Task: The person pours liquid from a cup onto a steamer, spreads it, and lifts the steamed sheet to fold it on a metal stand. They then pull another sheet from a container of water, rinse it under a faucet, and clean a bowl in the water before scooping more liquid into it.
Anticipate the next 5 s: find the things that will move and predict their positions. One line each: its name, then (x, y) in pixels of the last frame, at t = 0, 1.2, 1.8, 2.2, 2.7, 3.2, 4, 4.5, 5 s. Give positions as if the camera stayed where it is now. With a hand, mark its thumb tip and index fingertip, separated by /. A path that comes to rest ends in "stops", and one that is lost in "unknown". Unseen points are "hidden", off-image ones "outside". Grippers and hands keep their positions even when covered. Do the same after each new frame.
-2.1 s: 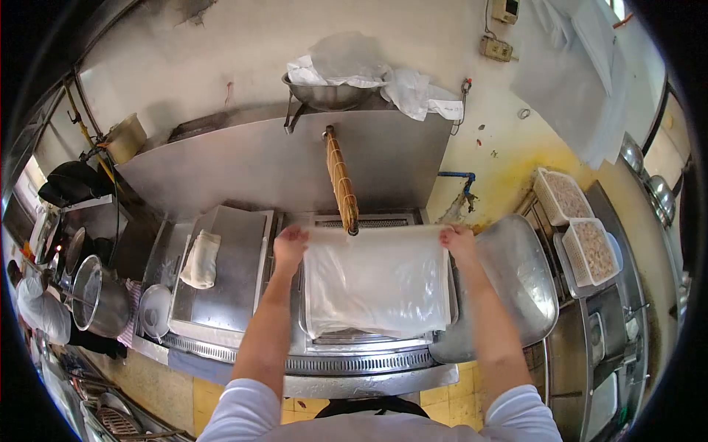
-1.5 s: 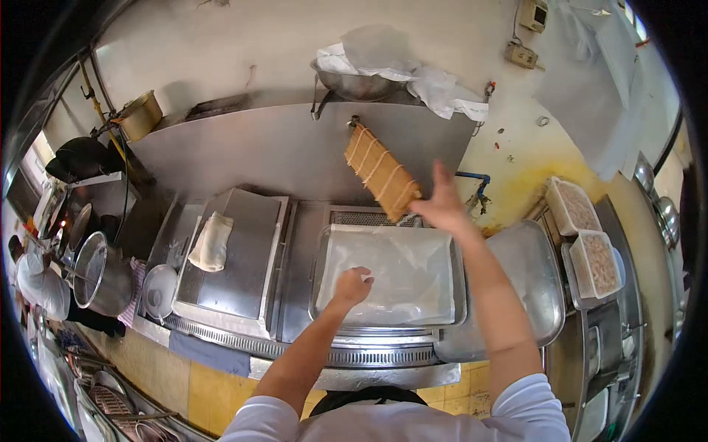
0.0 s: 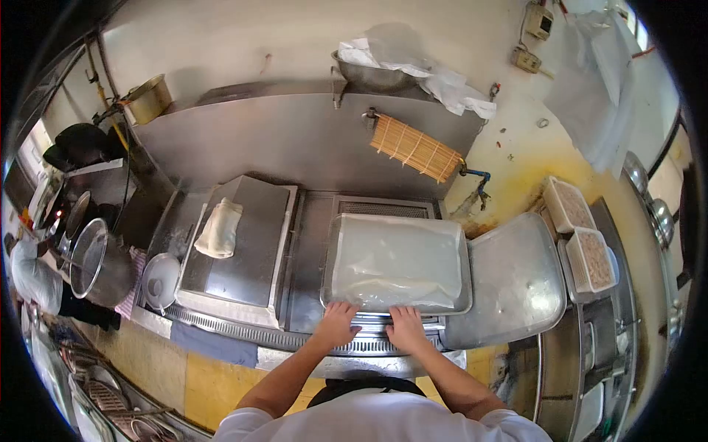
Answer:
shallow steel bowl: (161, 281) (161, 281) (161, 281) (161, 281) (161, 281) (161, 279) (161, 282) (148, 285) (142, 278)
small metal ladle cup: (156, 287) (156, 287) (156, 287) (156, 287) (156, 287) (154, 286) (187, 330) (185, 331) (164, 325)
left hand: (360, 328)/(358, 307) (263, 418)/(257, 412) (176, 433)/(170, 427) (138, 387)/(138, 384) (133, 331)/(135, 328) (143, 301)/(147, 303) (143, 299)/(146, 293) (130, 297)/(134, 296) (123, 289)/(124, 289)
right hand: (388, 328)/(391, 309) (271, 416)/(267, 410) (178, 433)/(177, 428) (141, 369)/(144, 366) (153, 310)/(162, 303) (151, 298)/(152, 300) (189, 345)/(192, 348) (187, 339)/(197, 338) (167, 320)/(173, 318)

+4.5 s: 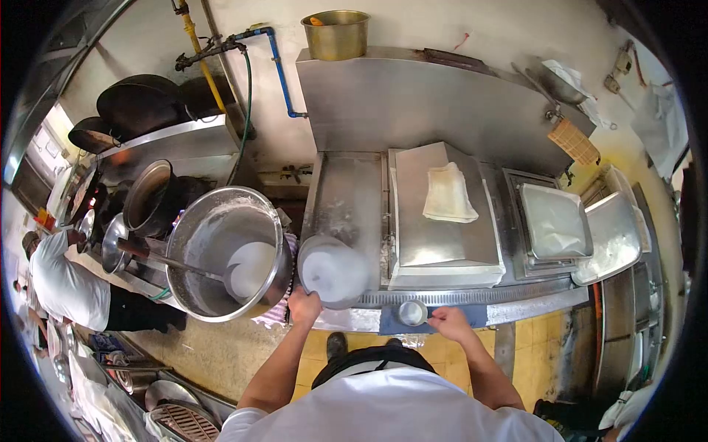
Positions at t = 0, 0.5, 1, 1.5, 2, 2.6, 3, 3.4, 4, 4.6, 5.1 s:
shallow steel bowl: (333, 272) (337, 264) (341, 260) (352, 259) (358, 267) (359, 265) (374, 266) (364, 259) stops
left hand: (314, 294)/(313, 291) (313, 287)/(310, 286) (314, 284)/(309, 288) (323, 293)/(322, 284) (346, 309)/(353, 300) (346, 309)/(353, 299) (357, 309)/(368, 300) (347, 304)/(354, 290) stops
right hand: (429, 321)/(434, 316) (428, 304)/(431, 299) (405, 301)/(409, 293) (389, 282)/(388, 275) (395, 292)/(393, 270) (381, 288)/(382, 269) (362, 287)/(354, 266) (362, 299)/(346, 281) (361, 283)/(362, 278) (352, 299)/(352, 294) (352, 282)/(353, 282)

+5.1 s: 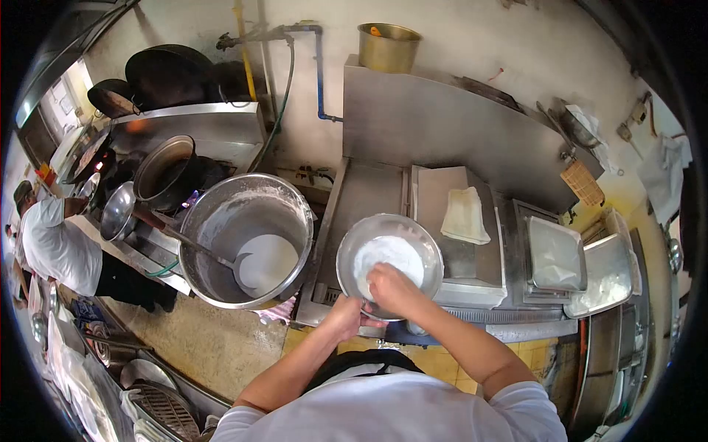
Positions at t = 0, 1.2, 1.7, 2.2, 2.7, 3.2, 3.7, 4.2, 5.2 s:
shallow steel bowl: (389, 266) (380, 257) (374, 254) (381, 255) (382, 259) (374, 258) (375, 263) (342, 230) (210, 230)
left hand: (368, 304)/(374, 295) (365, 299)/(370, 292) (361, 295)/(365, 289) (362, 298)/(368, 291) (360, 298)/(367, 293) (355, 297)/(363, 291) (357, 302)/(363, 298) (326, 278)/(332, 272) (201, 267)/(208, 267)
right hand: (378, 285)/(378, 285) (393, 284)/(393, 278) (395, 256)/(391, 253) (368, 268)/(361, 262) (370, 277)/(365, 274) (400, 264)/(400, 262) (396, 286)/(395, 284) (368, 251)/(359, 240) (222, 232)/(213, 217)

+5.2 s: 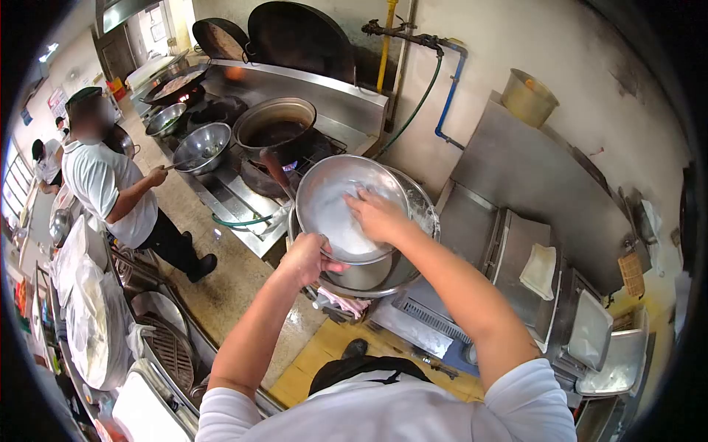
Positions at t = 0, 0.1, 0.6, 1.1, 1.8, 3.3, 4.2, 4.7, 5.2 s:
shallow steel bowl: (352, 209) (344, 204) (346, 194) (351, 195) (361, 198) (387, 184) (373, 182) (352, 191) (358, 184)
left hand: (327, 242)/(332, 245) (322, 236)/(326, 240) (325, 226)/(333, 227) (327, 225)/(334, 223) (323, 226)/(320, 213) (349, 217)/(347, 188) (335, 222)/(334, 187) (317, 237)/(315, 211) (338, 230)/(339, 219)
right hand: (357, 214)/(349, 196) (362, 226)/(356, 212) (365, 229)/(362, 227) (337, 223)/(323, 215) (388, 212)/(382, 202) (397, 212)/(389, 178) (397, 217)/(393, 210) (401, 232)/(395, 222) (407, 256)/(410, 224)

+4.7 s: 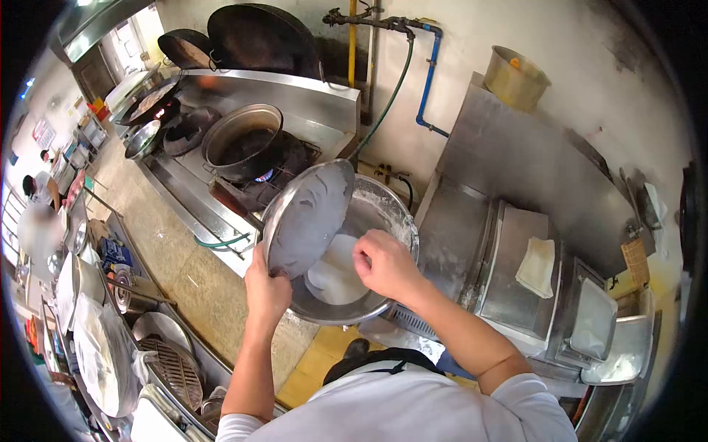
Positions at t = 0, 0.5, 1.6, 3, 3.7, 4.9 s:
shallow steel bowl: (309, 218) (316, 209) (577, 397) (620, 313) (604, 317) (604, 319)
left hand: (276, 274)/(272, 245) (297, 264)/(300, 249) (558, 412)/(558, 409) (613, 330)/(611, 330) (597, 335)/(596, 334) (597, 339)/(595, 338)
right hand: (366, 261)/(359, 249) (376, 284)/(377, 249) (588, 405)/(590, 403) (645, 288)/(646, 287) (616, 311)/(615, 308) (609, 310)/(607, 310)

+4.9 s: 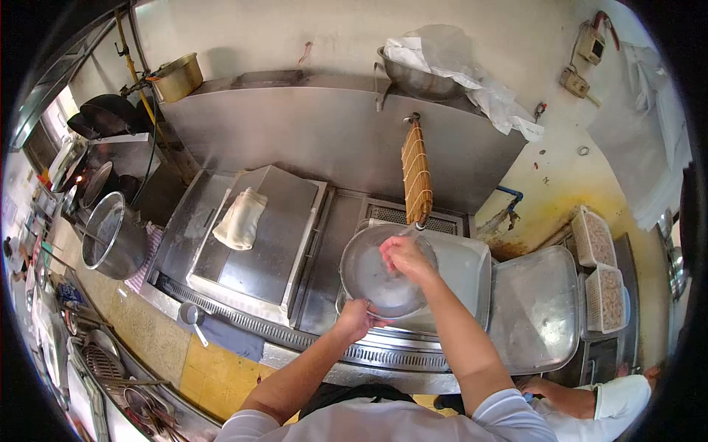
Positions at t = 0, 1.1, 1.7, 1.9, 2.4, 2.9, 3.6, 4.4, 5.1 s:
swivel faucet with bamboo mat: (416, 173) (416, 173) (416, 173) (416, 173) (416, 173) (416, 173) (416, 173) (416, 173) (446, 168)
shallow steel bowl: (388, 271) (391, 273) (389, 272) (396, 269) (389, 271) (394, 268) (396, 269) (398, 276) (427, 270)
left hand: (371, 304)/(380, 303) (380, 280)/(377, 255) (399, 271)/(398, 267) (378, 260)/(371, 249) (352, 265)/(358, 273) (353, 265)/(365, 270) (354, 266)/(364, 269) (355, 270)/(365, 274) (387, 263)/(394, 269)
right hand: (388, 254)/(382, 254) (429, 270)/(429, 271) (426, 273)/(425, 273) (432, 274)/(430, 273) (430, 257)/(436, 247) (379, 245)/(381, 245) (388, 263)/(388, 262) (427, 176)/(438, 179) (482, 177)/(483, 176)

